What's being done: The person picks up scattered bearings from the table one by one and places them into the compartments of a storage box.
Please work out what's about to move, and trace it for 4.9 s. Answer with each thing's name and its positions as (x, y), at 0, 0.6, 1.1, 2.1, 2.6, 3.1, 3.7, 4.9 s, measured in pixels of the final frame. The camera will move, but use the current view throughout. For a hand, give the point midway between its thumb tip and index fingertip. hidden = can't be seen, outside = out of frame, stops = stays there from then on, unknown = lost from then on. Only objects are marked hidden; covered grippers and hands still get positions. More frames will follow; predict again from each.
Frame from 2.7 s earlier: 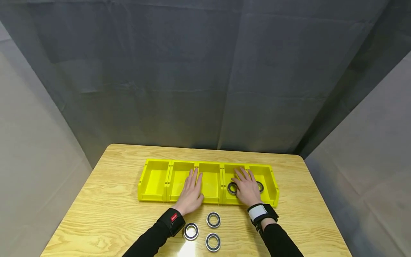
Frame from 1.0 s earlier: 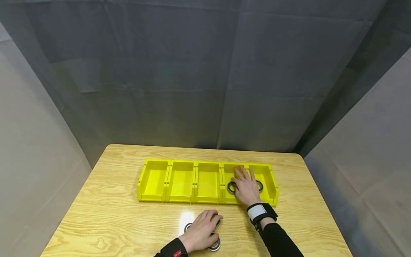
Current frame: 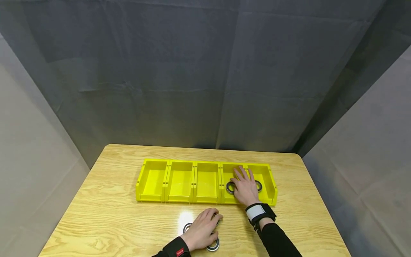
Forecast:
left hand: (222, 222) (220, 221) (221, 221) (221, 218) (219, 214) (215, 212) (210, 208) (203, 205)

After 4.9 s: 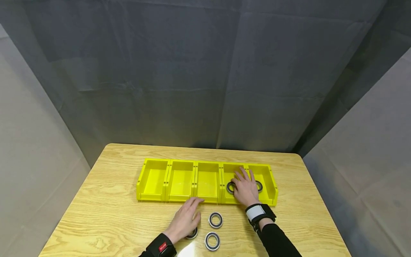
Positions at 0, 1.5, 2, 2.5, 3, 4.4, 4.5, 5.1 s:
left hand: (204, 205) (201, 207) (201, 207) (201, 207) (201, 208) (190, 200) (187, 199) (179, 193)

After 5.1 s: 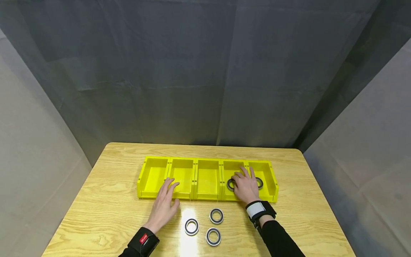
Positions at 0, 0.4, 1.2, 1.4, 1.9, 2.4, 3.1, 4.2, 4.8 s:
metal ball bearing: (216, 216) (216, 216) (216, 216) (216, 216) (216, 216) (211, 196) (209, 183) (208, 186) (208, 186)
left hand: (180, 190) (175, 186) (217, 208) (221, 211) (223, 215) (218, 197) (214, 184) (217, 200) (221, 231)

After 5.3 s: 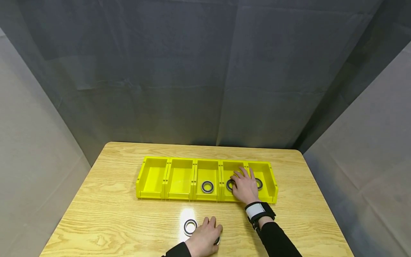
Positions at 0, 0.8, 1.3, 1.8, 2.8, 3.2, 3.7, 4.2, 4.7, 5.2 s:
metal ball bearing: (213, 238) (210, 224) (201, 205) (194, 194) (189, 186) (187, 186) (186, 186) (182, 187) stops
left hand: (219, 239) (217, 225) (209, 205) (202, 193) (197, 186) (196, 185) (195, 184) (191, 186) stops

